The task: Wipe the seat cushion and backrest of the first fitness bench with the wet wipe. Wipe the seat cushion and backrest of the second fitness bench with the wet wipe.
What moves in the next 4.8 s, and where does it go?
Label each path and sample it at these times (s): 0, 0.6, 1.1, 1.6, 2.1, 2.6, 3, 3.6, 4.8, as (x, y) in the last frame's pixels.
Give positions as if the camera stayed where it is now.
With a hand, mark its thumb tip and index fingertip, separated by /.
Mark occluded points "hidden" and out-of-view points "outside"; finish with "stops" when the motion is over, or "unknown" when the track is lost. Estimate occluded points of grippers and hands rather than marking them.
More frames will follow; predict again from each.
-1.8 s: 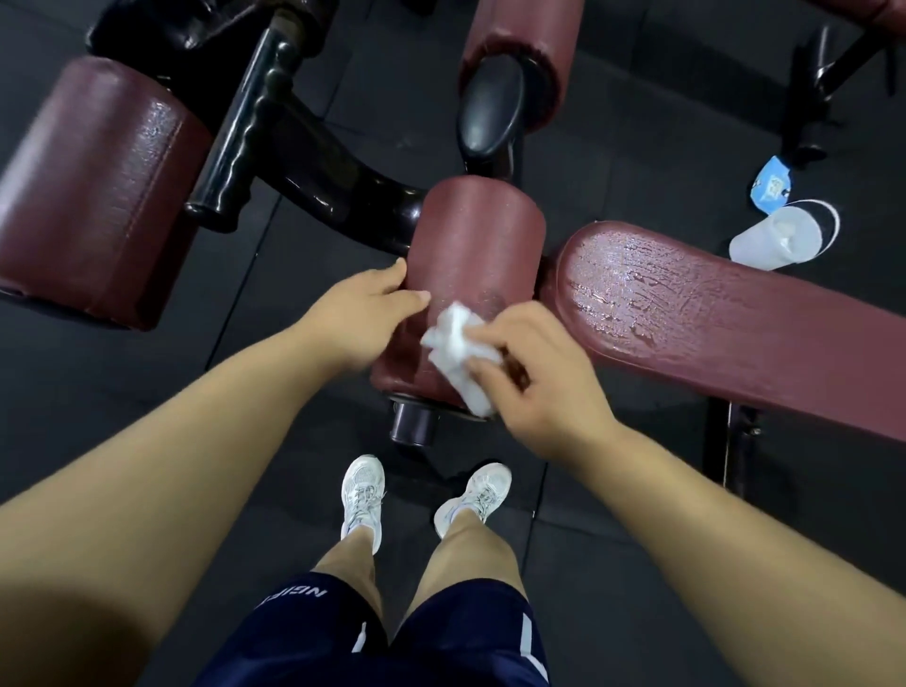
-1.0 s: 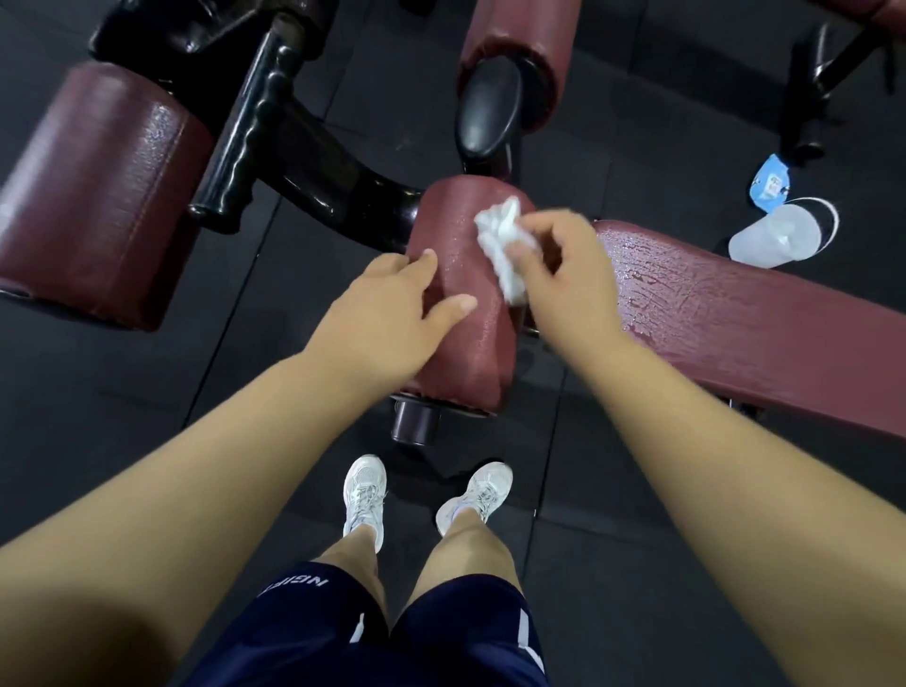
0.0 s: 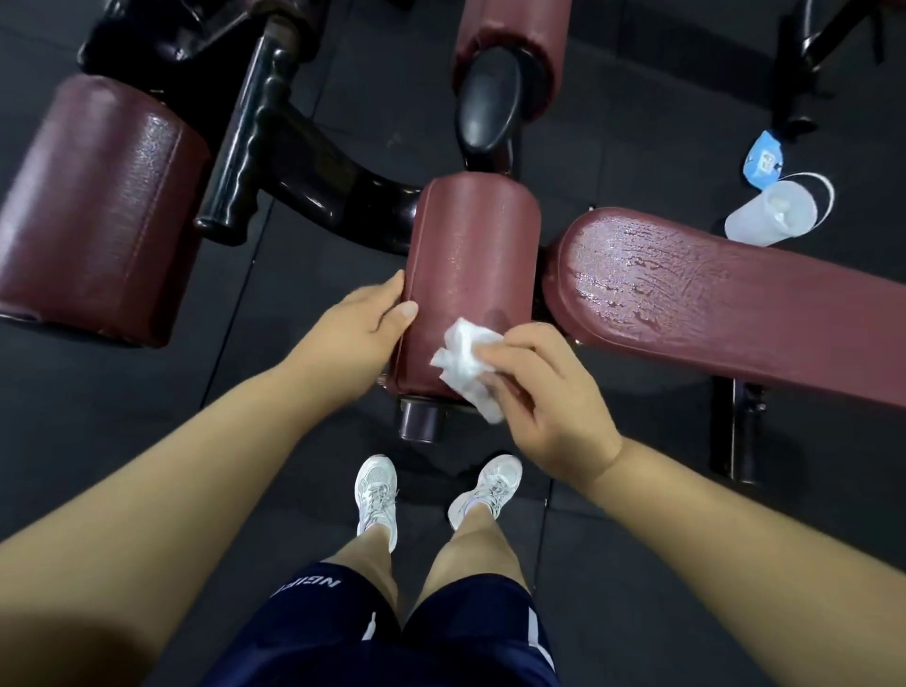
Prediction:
white wet wipe: (469, 365) (476, 356) (502, 253) (518, 357) (535, 324) outside outside outside outside
maroon padded leg roller: (467, 286) (468, 286) (467, 291) (460, 307) (460, 307) (460, 307) (460, 307) hidden hidden
left hand: (411, 302)/(406, 263) (429, 280)/(417, 242) (417, 290)/(412, 253) (415, 376)/(395, 374) (231, 485)/(216, 427) outside outside outside outside
right hand: (492, 366)/(481, 342) (503, 355)/(496, 336) (521, 260)/(512, 246) (528, 350)/(528, 333) (565, 302)/(581, 329) outside outside outside outside

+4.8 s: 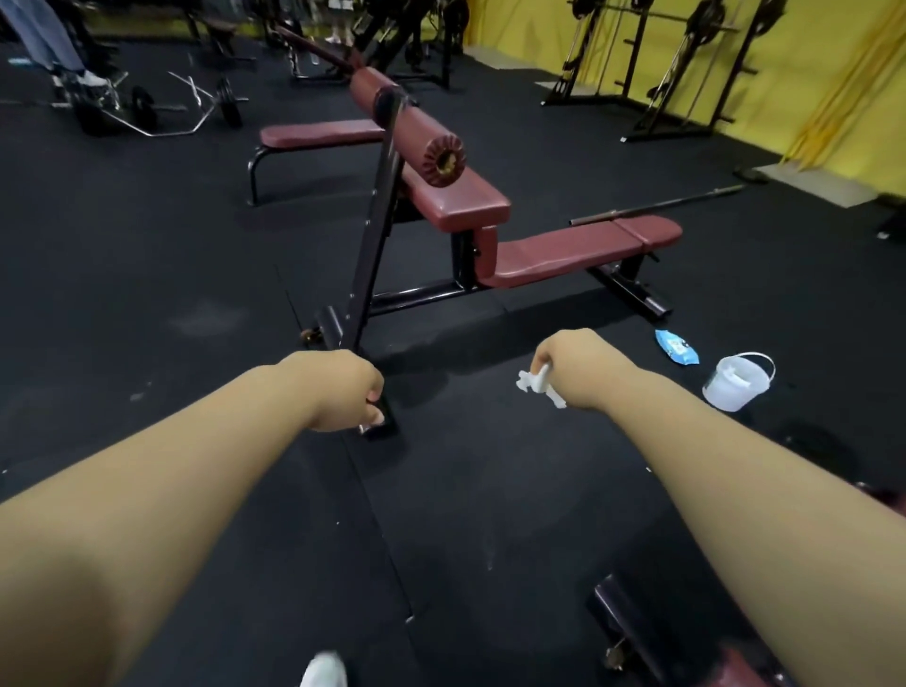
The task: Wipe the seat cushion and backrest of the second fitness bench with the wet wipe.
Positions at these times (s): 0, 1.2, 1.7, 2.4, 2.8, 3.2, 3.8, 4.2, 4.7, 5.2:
white wet wipe: (539, 382) (665, 226) (672, 187) (709, 187) (685, 186) (673, 198) (662, 213) (659, 215) (666, 216) (669, 218)
left hand: (384, 412)/(374, 401) (588, 203)/(584, 205) (608, 179)/(603, 182) (656, 175)/(650, 180) (643, 181)/(636, 184) (642, 192)/(637, 194) (640, 220)/(631, 218) (640, 221)/(632, 216) (640, 221)/(631, 216) (651, 223)/(641, 217)
right hand: (544, 370)/(549, 388) (676, 219)/(667, 229) (678, 186)/(673, 191) (716, 185)/(712, 192) (690, 184)/(688, 190) (681, 198)/(679, 201) (663, 214)/(661, 217) (659, 213)/(658, 214) (665, 215)/(661, 216) (669, 217)/(667, 220)

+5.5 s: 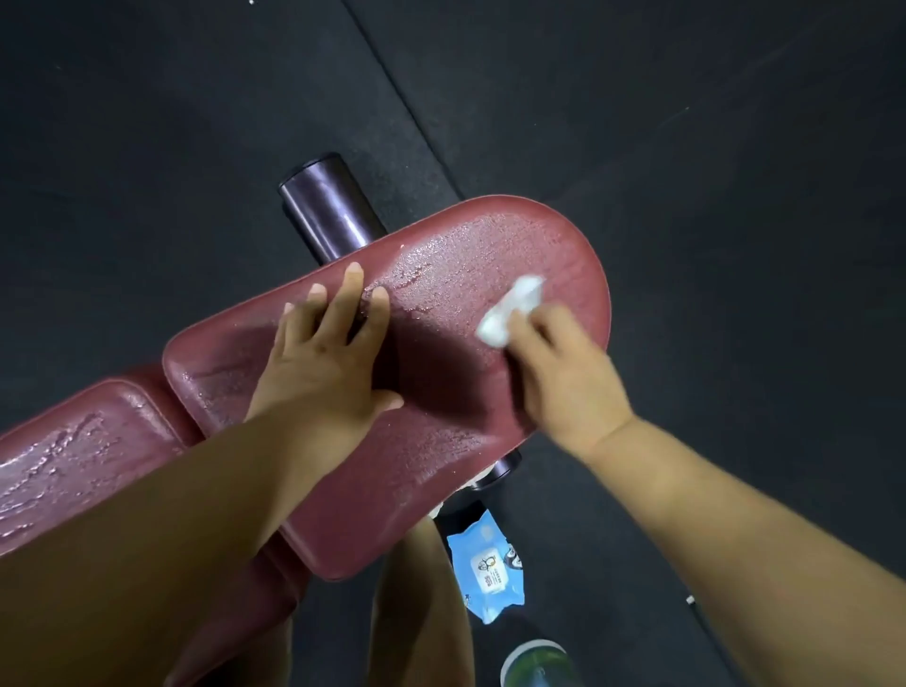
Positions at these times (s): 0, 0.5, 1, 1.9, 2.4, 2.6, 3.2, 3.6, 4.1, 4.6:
white wet wipe: (510, 310) (558, 333) (468, 436) (396, 363) (358, 296) (327, 290) (341, 260) (180, 379) (254, 446) (278, 508)
left hand: (408, 382)/(382, 271) (408, 394)/(383, 281) (361, 423)/(361, 312) (227, 436)/(220, 331) (226, 433)/(196, 319) (221, 430)/(191, 320) (163, 432)/(142, 351) (120, 452)/(95, 364) (149, 483)/(125, 381) (224, 524)/(237, 421)
right hand: (525, 351)/(511, 322) (559, 369)/(552, 341) (459, 460)/(455, 460) (392, 405)/(386, 374) (354, 337)/(358, 295) (321, 332)/(308, 326) (330, 287)/(315, 269) (196, 419)/(183, 386) (264, 505)/(254, 447) (290, 550)/(279, 510)

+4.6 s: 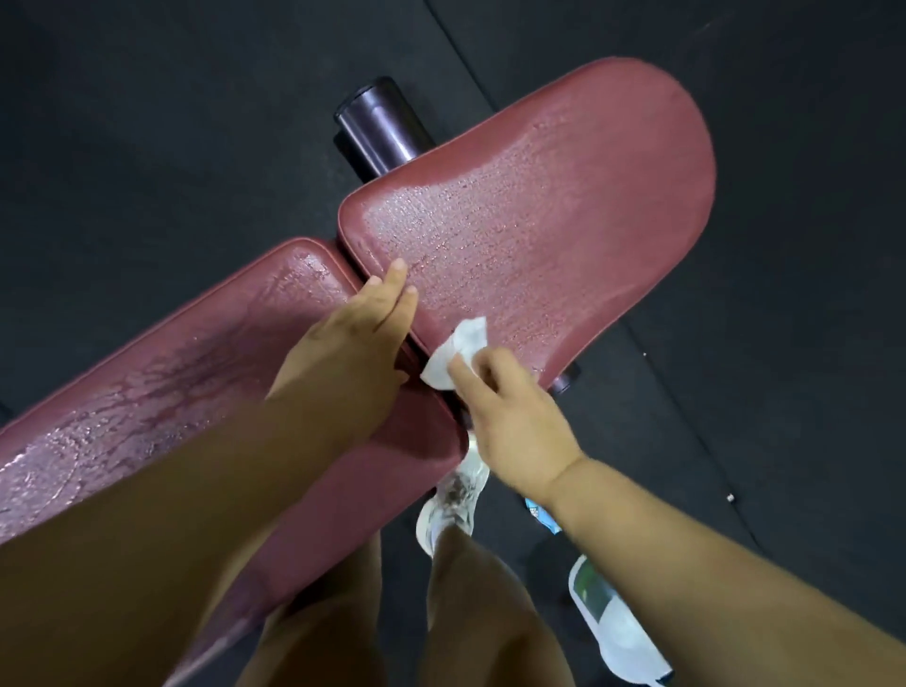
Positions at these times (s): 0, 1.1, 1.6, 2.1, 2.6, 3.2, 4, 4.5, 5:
white wet wipe: (454, 353) (415, 448) (351, 477) (305, 468) (214, 443) (204, 338) (163, 304) (189, 351) (204, 426)
left hand: (408, 370)/(417, 268) (351, 478)/(333, 401) (292, 525)/(259, 450) (232, 518)/(188, 439) (197, 497)/(138, 401) (145, 509)/(42, 406) (56, 571)/outside (56, 566)/outside (78, 631)/(2, 554)
right hand: (472, 386)/(453, 355) (443, 483)/(408, 454) (383, 524)/(341, 481) (332, 514)/(290, 475) (236, 486)/(210, 436) (245, 364)/(216, 336) (178, 333)/(163, 294) (191, 395)/(182, 341) (208, 467)/(197, 403)

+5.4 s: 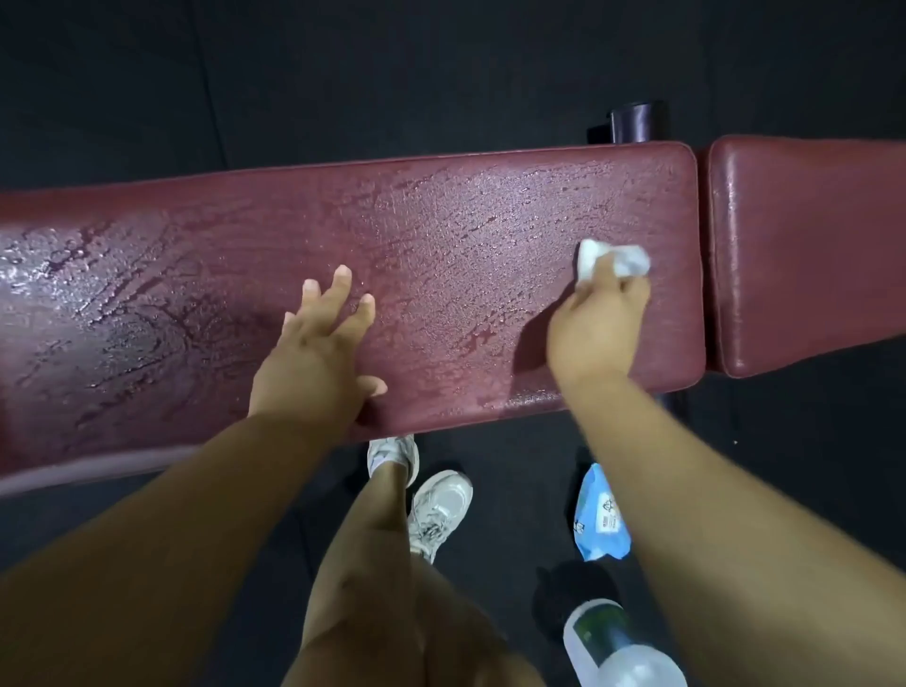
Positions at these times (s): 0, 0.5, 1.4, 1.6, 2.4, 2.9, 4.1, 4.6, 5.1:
white wet wipe: (610, 261) (637, 335) (328, 402) (532, 343) (311, 308) (273, 261) (125, 282) (159, 392) (162, 400)
left hand: (389, 376)/(370, 286) (384, 379)/(370, 281) (248, 387)/(240, 295) (250, 384)/(246, 293) (200, 345)/(219, 278) (197, 320)/(167, 223) (102, 408)/(18, 321) (79, 468)/(20, 399) (33, 469)/outside
right hand: (581, 290)/(598, 248) (607, 361)/(624, 324) (344, 459)/(318, 401) (506, 363)/(518, 324) (321, 362)/(307, 305) (308, 317)/(267, 258) (186, 308)/(108, 291) (207, 420)/(153, 400) (206, 428)/(160, 399)

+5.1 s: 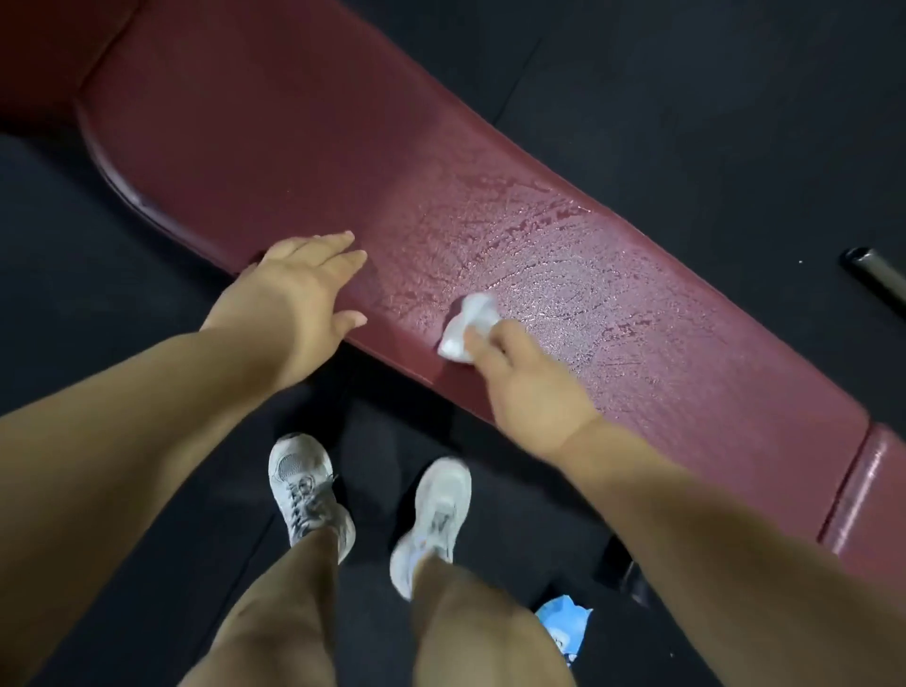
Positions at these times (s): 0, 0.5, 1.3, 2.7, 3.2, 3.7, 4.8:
white wet wipe: (469, 326) (421, 200) (417, 257) (380, 88) (334, 40) (227, 29) (160, 231)
left hand: (362, 307)/(358, 241) (336, 225)/(323, 178) (313, 231)/(303, 199) (235, 204)/(213, 164) (170, 189)/(118, 134) (122, 164)/(82, 116) (69, 249)/(80, 224)
right hand: (485, 371)/(464, 324) (444, 244)/(414, 208) (438, 280)/(398, 272) (376, 107)/(375, 127) (325, 68)/(312, 59) (238, 64)/(221, 69) (192, 233)/(176, 230)

